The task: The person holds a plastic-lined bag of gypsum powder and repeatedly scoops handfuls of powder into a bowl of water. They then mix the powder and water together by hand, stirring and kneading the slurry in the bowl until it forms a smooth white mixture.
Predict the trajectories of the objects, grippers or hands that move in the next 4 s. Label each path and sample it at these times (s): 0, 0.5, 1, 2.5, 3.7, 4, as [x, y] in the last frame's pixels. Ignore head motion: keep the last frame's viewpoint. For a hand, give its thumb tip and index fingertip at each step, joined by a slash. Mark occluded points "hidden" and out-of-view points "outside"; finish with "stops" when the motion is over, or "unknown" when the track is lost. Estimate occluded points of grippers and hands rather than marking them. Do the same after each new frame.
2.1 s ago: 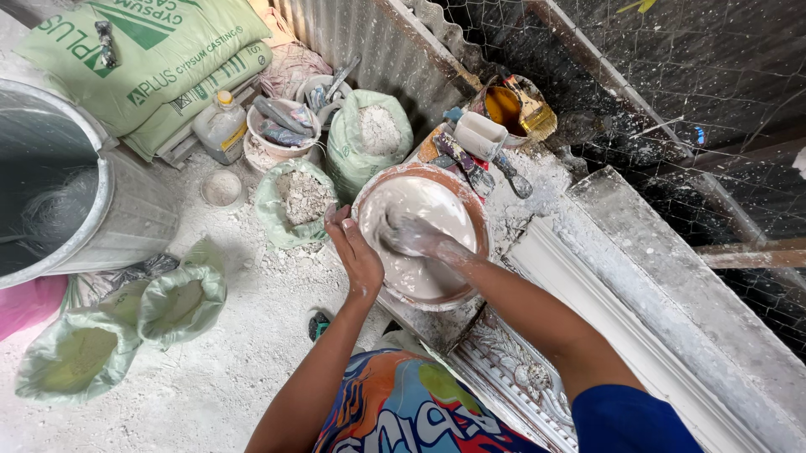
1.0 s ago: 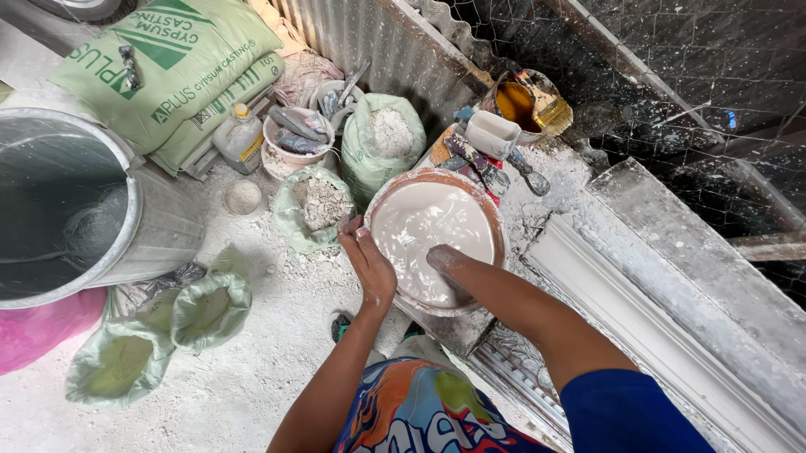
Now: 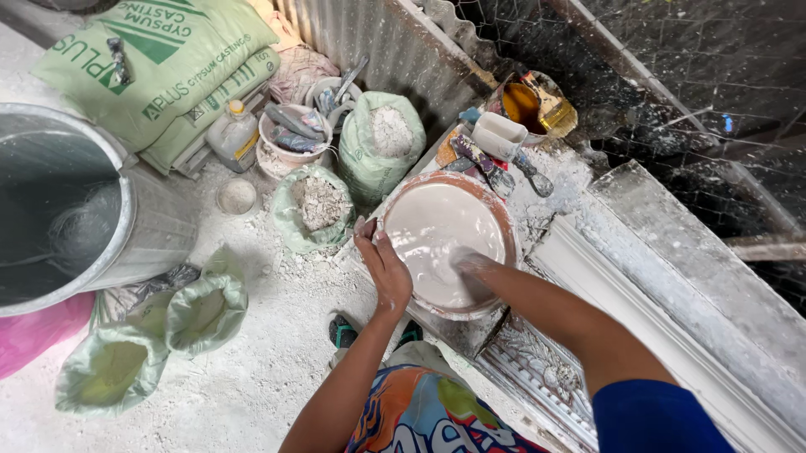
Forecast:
left hand: [379, 233]/[364, 218] [383, 233]/[367, 218] [383, 232]/[368, 218] [375, 232]/[361, 217] [362, 237]/[352, 222] [365, 233]/[344, 220]
right hand: [434, 260]/[433, 260] [454, 263]/[452, 245] [438, 263]/[439, 259] [411, 248]/[411, 244] [425, 255]/[413, 252] [438, 244]/[423, 243]

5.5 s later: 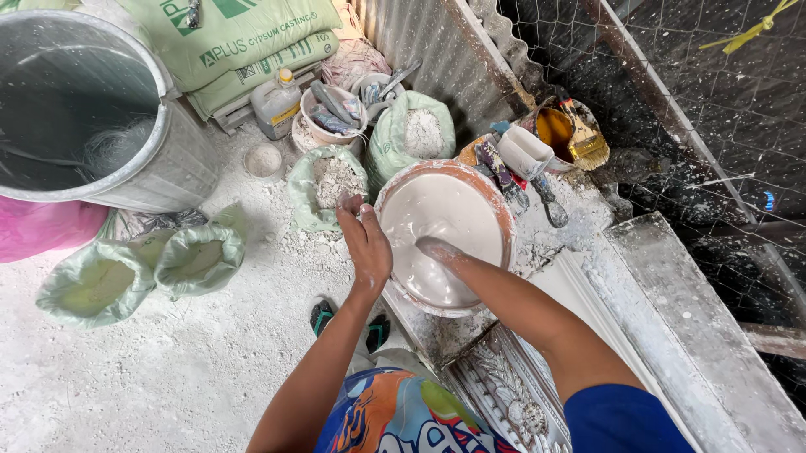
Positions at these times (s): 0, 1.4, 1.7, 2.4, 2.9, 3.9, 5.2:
white plastic scoop: [525, 151] [525, 151] [525, 151] [525, 151] [525, 151] [525, 151] [468, 115]
left hand: [365, 209]/[348, 193] [366, 208]/[350, 192] [366, 209]/[348, 193] [367, 210]/[349, 193] [367, 209]/[348, 192] [347, 165]/[339, 152] [466, 122]/[450, 137]
right hand: [412, 252]/[404, 245] [427, 260]/[409, 242] [433, 279]/[421, 265] [466, 275]/[464, 269] [446, 257]/[444, 252] [410, 249]/[420, 241] [399, 279]/[413, 272]

